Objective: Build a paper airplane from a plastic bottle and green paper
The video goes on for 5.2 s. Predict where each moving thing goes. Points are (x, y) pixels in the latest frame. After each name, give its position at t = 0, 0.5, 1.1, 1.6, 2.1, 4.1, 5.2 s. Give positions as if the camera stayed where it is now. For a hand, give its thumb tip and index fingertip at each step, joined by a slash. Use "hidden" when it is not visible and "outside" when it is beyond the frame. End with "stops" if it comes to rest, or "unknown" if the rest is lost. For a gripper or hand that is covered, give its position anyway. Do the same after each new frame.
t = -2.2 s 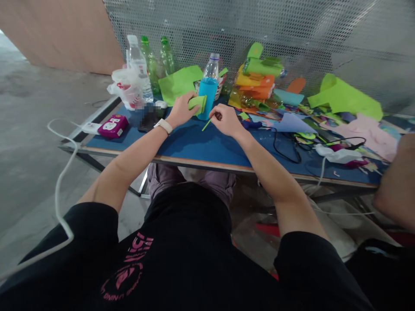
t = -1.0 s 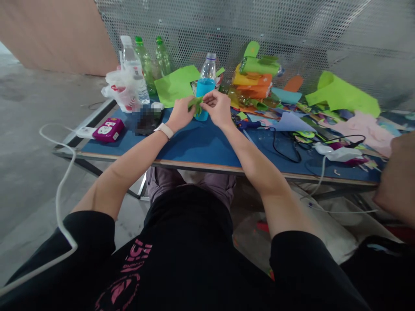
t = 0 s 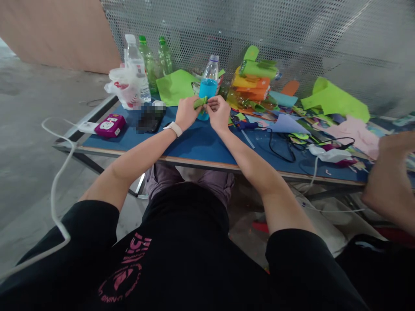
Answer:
small green paper fin: (206, 103) (206, 104) (207, 105) (206, 106) (206, 105) (199, 104) (197, 105)
right hand: (198, 99)/(204, 101) (202, 100)/(207, 105) (203, 103)/(206, 105) (201, 104)/(205, 106) (200, 108)/(204, 109) (197, 115)/(209, 105) (189, 109)/(206, 104)

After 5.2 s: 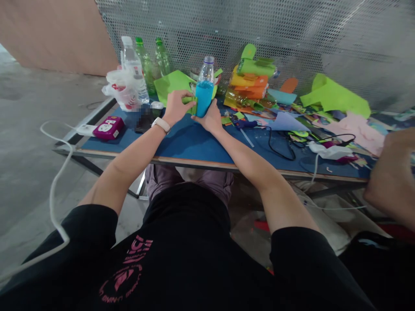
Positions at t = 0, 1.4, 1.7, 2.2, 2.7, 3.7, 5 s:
plastic bottle with blue wrap and green wings: (204, 90) (203, 92) (204, 93) (204, 94) (213, 89) (211, 72) (207, 67)
folded green paper tail piece: (189, 103) (189, 105) (190, 104) (190, 105) (200, 110) (191, 86) (200, 100)
small green paper fin: (195, 105) (195, 109) (196, 108) (196, 109) (204, 111) (194, 88) (201, 103)
left hand: (195, 104)/(192, 99) (199, 104)/(189, 103) (197, 103)/(189, 106) (198, 109)/(188, 107) (202, 94)/(198, 111) (204, 91)/(190, 89) (207, 113)/(197, 97)
right hand: (188, 109)/(204, 104) (190, 117)/(204, 103) (192, 120)/(204, 104) (194, 123)/(203, 109) unknown

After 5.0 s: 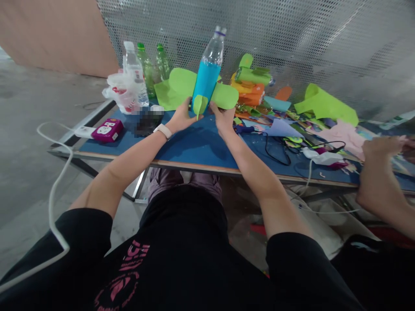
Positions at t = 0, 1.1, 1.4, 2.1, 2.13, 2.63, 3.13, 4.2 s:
plastic bottle with blue wrap and green wings: (207, 74) (210, 81) (212, 84) (214, 88) (214, 88) (213, 87) (213, 86) (209, 89)
folded green paper tail piece: (199, 105) (201, 108) (197, 104) (198, 106) (198, 106) (197, 106) (197, 106) (197, 114)
small green paper fin: (200, 108) (202, 111) (199, 106) (200, 108) (200, 108) (199, 108) (198, 108) (195, 117)
left hand: (206, 118)/(197, 102) (205, 122)/(198, 107) (201, 116)/(195, 101) (197, 118)/(194, 104) stops
right hand: (211, 101)/(210, 104) (220, 95)/(216, 95) unknown

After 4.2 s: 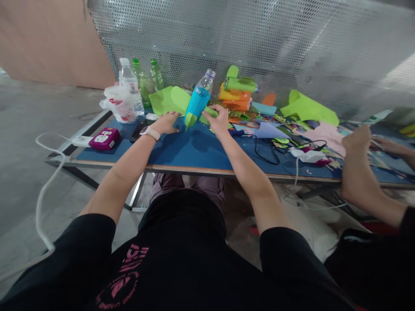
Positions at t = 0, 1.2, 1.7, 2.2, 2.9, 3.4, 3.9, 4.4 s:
plastic bottle with blue wrap and green wings: (200, 98) (188, 102) stops
folded green paper tail piece: (190, 120) (181, 124) stops
small green paper fin: (189, 124) (179, 127) stops
black smartphone: (139, 131) (146, 133) (149, 123) (151, 110) stops

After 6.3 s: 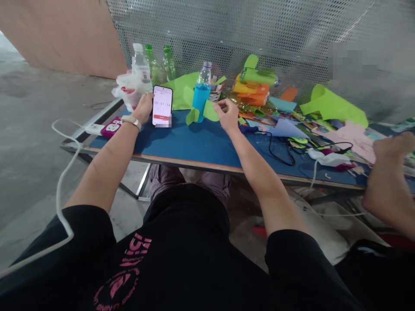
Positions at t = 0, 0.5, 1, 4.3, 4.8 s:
black smartphone: (162, 103) (163, 107) (163, 107) hidden (166, 119)

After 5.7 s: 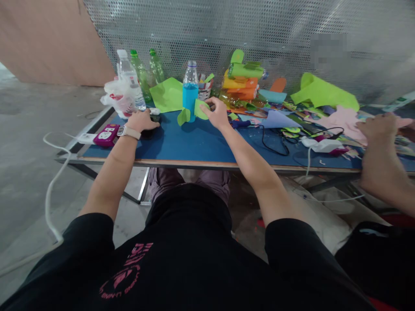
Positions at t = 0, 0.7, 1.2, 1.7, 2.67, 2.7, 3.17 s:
plastic bottle with blue wrap and green wings: (190, 92) (194, 92) (195, 90) (197, 95) (199, 91) stops
folded green paper tail piece: (184, 117) (187, 111) (188, 110) (180, 107) hidden hidden hidden
small green paper fin: (182, 119) (191, 110) (192, 109) (188, 108) hidden hidden hidden
left hand: (158, 126)/(148, 112) (185, 115)/(185, 107) (190, 103)/(190, 98) (185, 107)/(181, 100) (201, 118)/(205, 122) stops
right hand: (197, 103)/(203, 107) (193, 106)/(194, 113) (191, 120)/(194, 104) (187, 119)/(198, 106) (190, 116)/(202, 106) stops

